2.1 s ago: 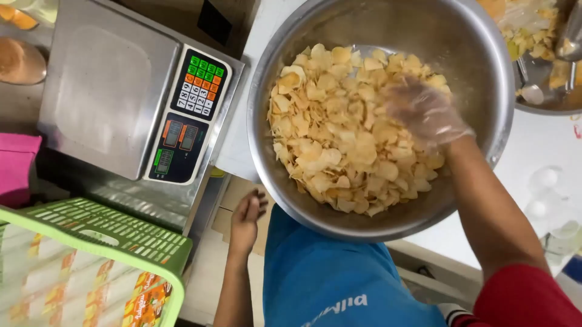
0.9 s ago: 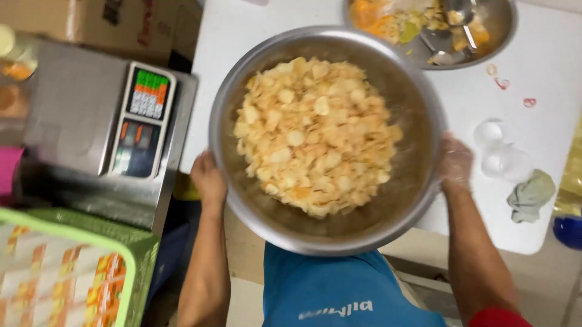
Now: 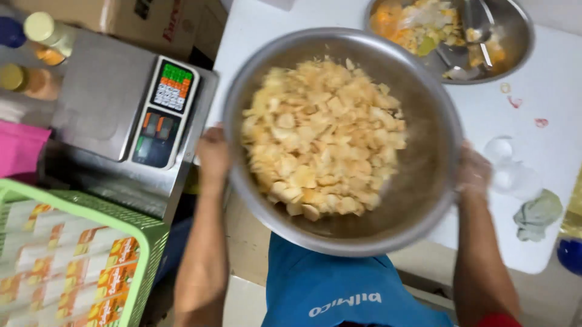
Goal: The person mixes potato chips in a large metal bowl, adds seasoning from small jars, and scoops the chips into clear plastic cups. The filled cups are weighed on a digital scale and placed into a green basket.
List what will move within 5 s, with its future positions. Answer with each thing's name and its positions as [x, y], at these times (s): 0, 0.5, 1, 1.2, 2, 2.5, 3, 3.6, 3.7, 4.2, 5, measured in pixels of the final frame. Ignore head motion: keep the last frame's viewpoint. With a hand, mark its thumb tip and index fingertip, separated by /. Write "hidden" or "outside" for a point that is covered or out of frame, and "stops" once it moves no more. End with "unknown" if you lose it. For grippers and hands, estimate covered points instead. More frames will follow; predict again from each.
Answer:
large metal mixing bowl: [342, 141] [339, 118] [354, 102] [350, 134] [361, 72] [357, 142] [349, 122] [329, 125] [334, 131] [340, 149] [344, 133]
pile of potato chips: [324, 139] [330, 108] [344, 140] [334, 139] [350, 74] [339, 142] [338, 106] [336, 143] [321, 137] [326, 137] [342, 144]
left hand: [218, 125]/[225, 139] [178, 117]/[193, 134] [212, 70]/[218, 91] [218, 112]/[226, 132] [195, 156]/[204, 168] [224, 124]/[228, 146] [184, 126]/[195, 148] [196, 92]/[200, 110] [201, 114]/[206, 129] [203, 132]/[213, 150] [217, 101]/[221, 110]
right hand: [461, 157]/[462, 153] [492, 112]/[490, 144] [478, 145]/[483, 148] [467, 160]/[473, 157] [495, 144]/[485, 163] [488, 152]/[475, 173] [507, 134]/[509, 163] [462, 149]/[448, 165] [463, 159]/[460, 157] [478, 134]/[465, 160] [465, 168]/[466, 168]

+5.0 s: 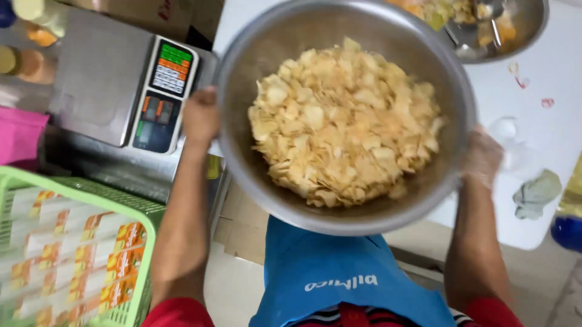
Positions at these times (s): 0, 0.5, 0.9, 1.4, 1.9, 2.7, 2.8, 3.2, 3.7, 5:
large metal mixing bowl: [346, 114] [360, 93] [360, 89] [352, 142] [376, 69] [284, 140] [313, 144] [358, 127] [400, 65] [373, 54]
pile of potato chips: [344, 125] [344, 82] [350, 123] [323, 130] [357, 63] [305, 126] [305, 128] [330, 114] [387, 67] [363, 50]
left hand: [214, 89]/[219, 98] [188, 108]/[201, 129] [215, 92]/[226, 104] [222, 131]/[226, 144] [199, 168]/[211, 174] [150, 148]/[158, 153] [182, 144]/[189, 149] [218, 139]/[227, 154] [222, 141]/[230, 152] [192, 159]/[204, 171]
right hand: [470, 143]/[471, 143] [521, 109]/[516, 143] [496, 123]/[487, 148] [471, 140]/[470, 147] [507, 156]/[503, 150] [409, 142]/[407, 145] [436, 143]/[432, 144] [491, 123]/[486, 123] [526, 134]/[515, 156] [529, 127]/[515, 150]

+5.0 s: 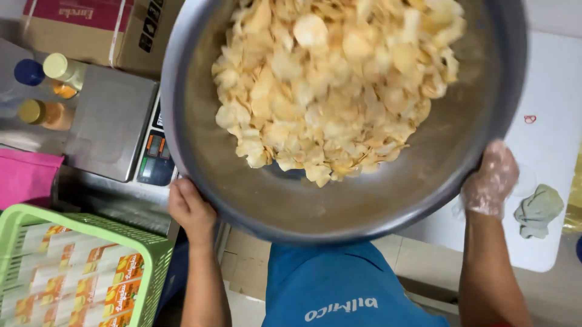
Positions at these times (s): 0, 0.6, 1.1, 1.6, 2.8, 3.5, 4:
large metal mixing bowl: [344, 86] [313, 140] [327, 153] [349, 79] [311, 119] stops
pile of potato chips: [335, 84] [321, 145] [318, 146] [344, 86] [300, 125] [299, 130] [298, 133]
left hand: [181, 183]/[194, 195] [190, 134]/[196, 140] [203, 153]/[212, 167] [197, 162]/[206, 176] [256, 234]/[256, 238] [240, 227]/[241, 230] [253, 232]/[250, 238]
right hand: [500, 148]/[492, 170] [439, 155]/[430, 168] [453, 140]/[451, 163] [489, 141]/[477, 149] [290, 119]/[295, 91] [322, 121]/[330, 133] [318, 144]/[323, 149]

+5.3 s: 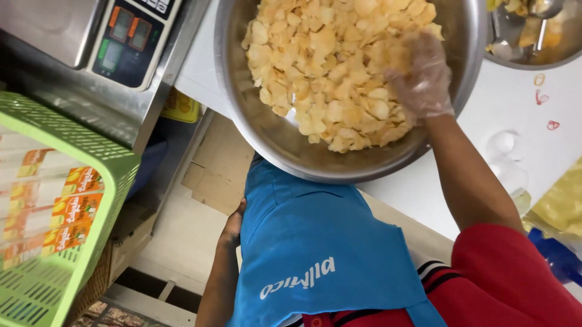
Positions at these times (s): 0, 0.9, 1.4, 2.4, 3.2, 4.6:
pile of potato chips: [338, 64] [336, 58] [341, 62] [334, 64] [321, 52] [321, 73]
left hand: [253, 197]/[250, 196] [253, 193]/[250, 190] [255, 196]/[250, 193] [251, 190]/[246, 187] [234, 189]/[236, 184] [250, 197]/[249, 192]
right hand: [386, 71]/[401, 59] [301, 95]/[295, 81] [388, 98]/[383, 96] [376, 103]/[378, 66] outside [364, 75]/[373, 34]

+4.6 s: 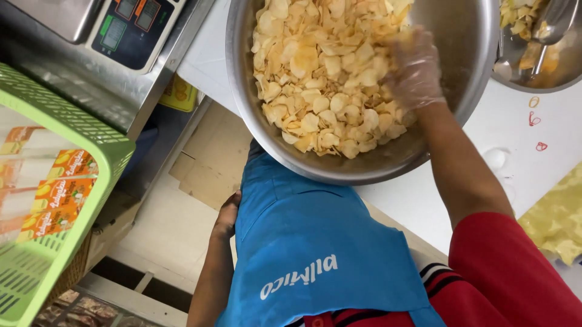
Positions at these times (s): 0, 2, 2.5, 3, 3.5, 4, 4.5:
pile of potato chips: [332, 73] [337, 62] [349, 52] [347, 70] [351, 70] [344, 67] [331, 69]
left hand: [246, 192]/[244, 186] [247, 194]/[241, 193] [241, 183]/[238, 186] [243, 186]/[240, 190] [244, 185]/[239, 189] [242, 195]/[242, 198] [240, 198]/[242, 201]
right hand: [375, 79]/[388, 40] outside [368, 33]/[352, 46] [303, 10]/[300, 9] [359, 132]/[358, 115] [385, 12]/outside outside/[355, 3]

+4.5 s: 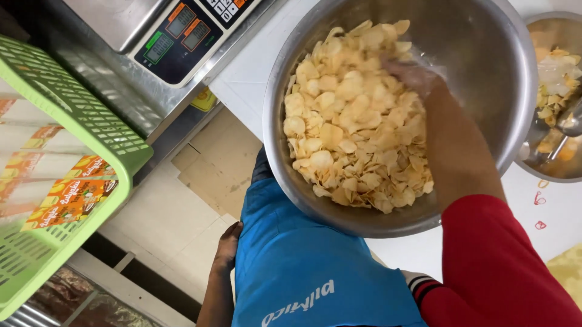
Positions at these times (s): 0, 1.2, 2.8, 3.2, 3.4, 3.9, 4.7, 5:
pile of potato chips: [356, 118] [368, 118] [382, 112] stops
glass jar of orange seasoning: hidden hidden outside outside outside [377, 236] [377, 202] [368, 202]
gold jar lid: hidden hidden outside outside [181, 11] [359, 231] [374, 230] [355, 201]
left hand: [242, 224]/[243, 223] [254, 223]/[250, 216] outside unknown
right hand: [379, 60]/[395, 67] [397, 96]/[421, 61] [369, 160]/[389, 144] [343, 137]/[359, 124] [331, 122]/[333, 93] [391, 206]/[361, 185] [369, 197]/[349, 164] [383, 230]/[361, 178]

